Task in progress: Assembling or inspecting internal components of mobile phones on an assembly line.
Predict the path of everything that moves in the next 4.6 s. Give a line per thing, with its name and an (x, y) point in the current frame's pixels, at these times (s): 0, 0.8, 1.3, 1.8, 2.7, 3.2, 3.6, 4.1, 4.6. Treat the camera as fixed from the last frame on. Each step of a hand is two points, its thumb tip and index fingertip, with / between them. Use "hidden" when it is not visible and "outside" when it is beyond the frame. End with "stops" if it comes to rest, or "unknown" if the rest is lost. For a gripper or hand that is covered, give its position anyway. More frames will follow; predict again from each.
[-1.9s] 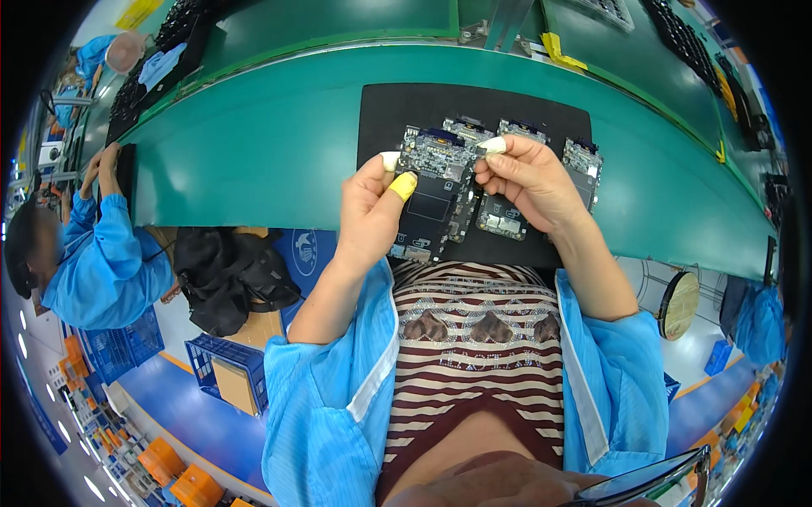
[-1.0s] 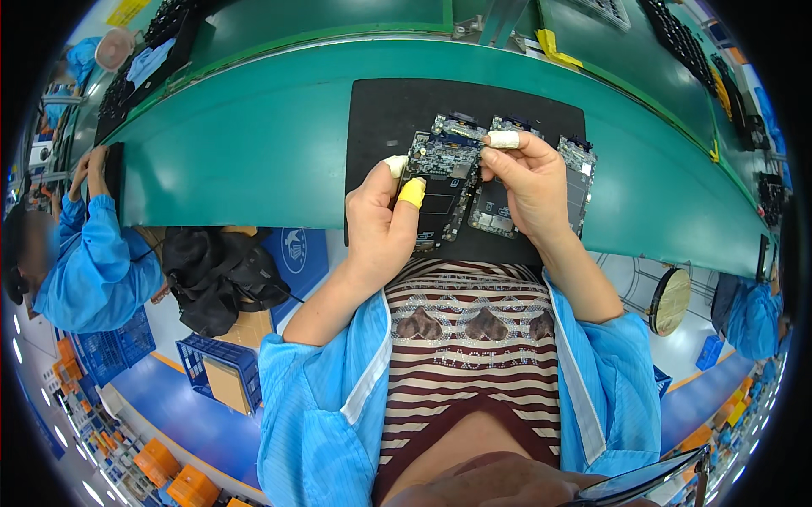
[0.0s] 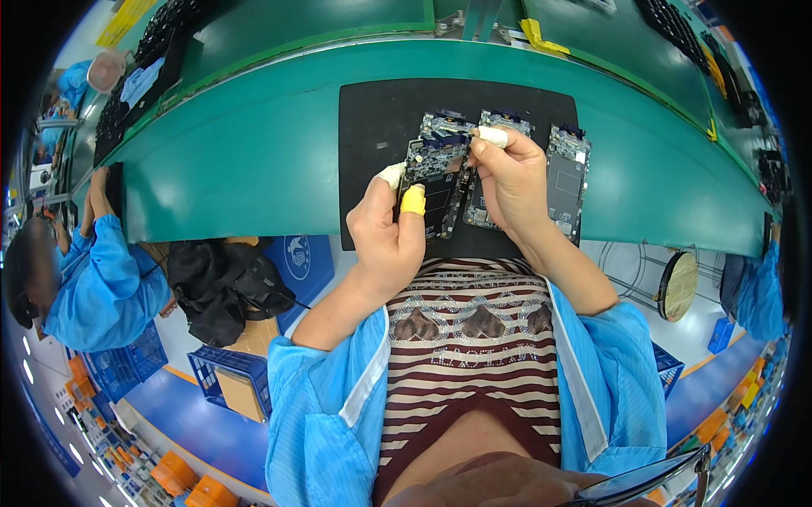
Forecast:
black phone circuit board: (434, 188) (428, 188) (421, 190) (377, 160) stops
black phone circuit board: (444, 125) (444, 125) (444, 125) (444, 125) (440, 178) (455, 195) (465, 198) stops
left hand: (410, 196)/(414, 178) (403, 188)/(408, 172) (397, 187)/(405, 166) (355, 137)/(344, 126) (425, 173)/(407, 137) (422, 189)/(428, 155) (436, 191)/(441, 162) (435, 199)/(437, 178) (438, 205)/(440, 182)
right hand: (472, 147)/(475, 137) (474, 146)/(471, 130) (465, 142)/(459, 131) (518, 146)/(511, 125) (516, 165)/(508, 142) (507, 158)/(499, 149) (505, 157)/(504, 150) (500, 160)/(499, 146) (501, 166)/(502, 150)

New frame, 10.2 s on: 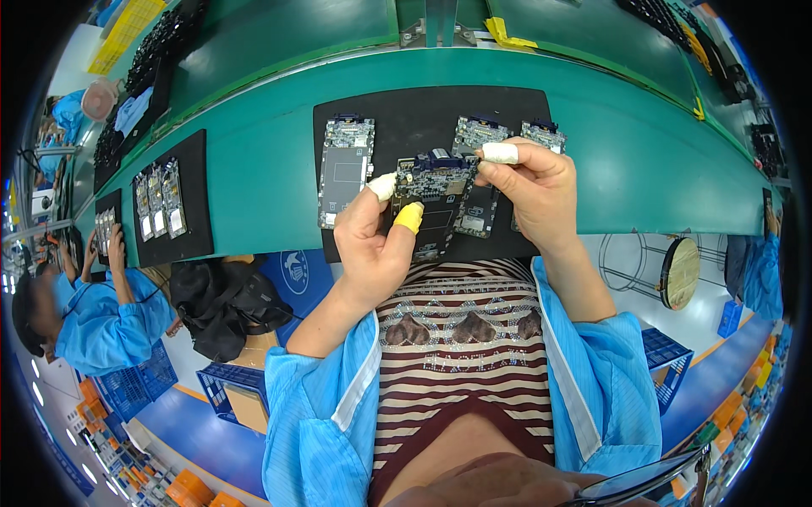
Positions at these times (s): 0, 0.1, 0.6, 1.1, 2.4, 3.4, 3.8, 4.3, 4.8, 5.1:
left hand: (411, 210)/(410, 180) (411, 210)/(410, 179) (414, 211)/(414, 180) (416, 210)/(413, 179) (419, 212)/(420, 183) (415, 196)/(415, 170) stops
right hand: (484, 168)/(479, 153) (482, 169)/(480, 153) (484, 167)/(482, 151) (486, 165)/(484, 148) (480, 161)/(478, 148) (473, 153)/(467, 137) (475, 149)/(468, 137) (474, 151)/(468, 143) (481, 151)/(470, 141) (482, 150)/(472, 138)

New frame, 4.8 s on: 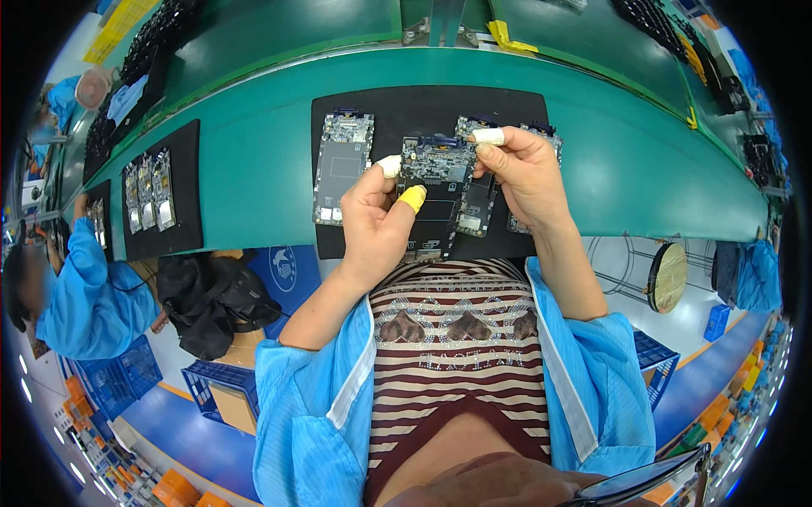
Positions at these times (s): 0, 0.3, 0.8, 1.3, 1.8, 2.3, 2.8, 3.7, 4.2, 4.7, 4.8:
right hand: (481, 150)/(470, 140) (483, 150)/(473, 138) (480, 147)/(476, 134) (481, 150)/(476, 138) (476, 147)/(468, 133) (476, 144)/(471, 132) (490, 144)/(477, 133) (494, 152)/(488, 138) (496, 154)/(495, 137) unknown

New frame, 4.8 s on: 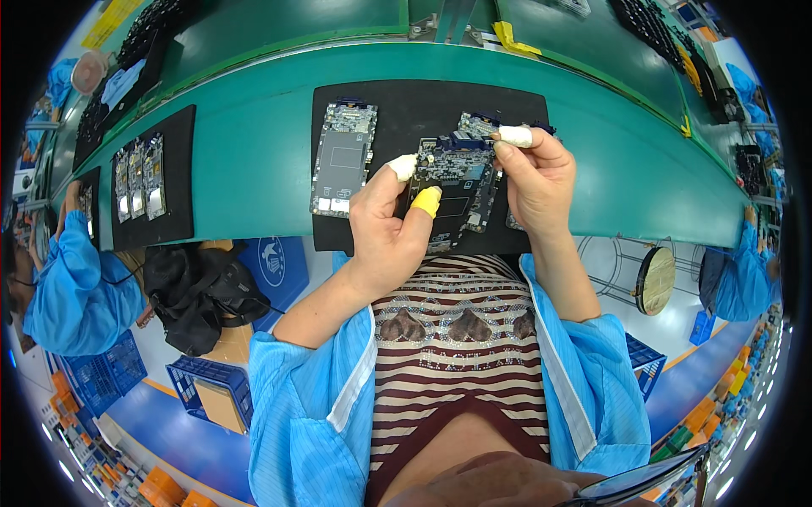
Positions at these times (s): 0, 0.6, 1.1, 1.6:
right hand: (500, 152)/(503, 134) (487, 144)/(485, 133) (496, 137)/(488, 129) (500, 138)/(493, 129)

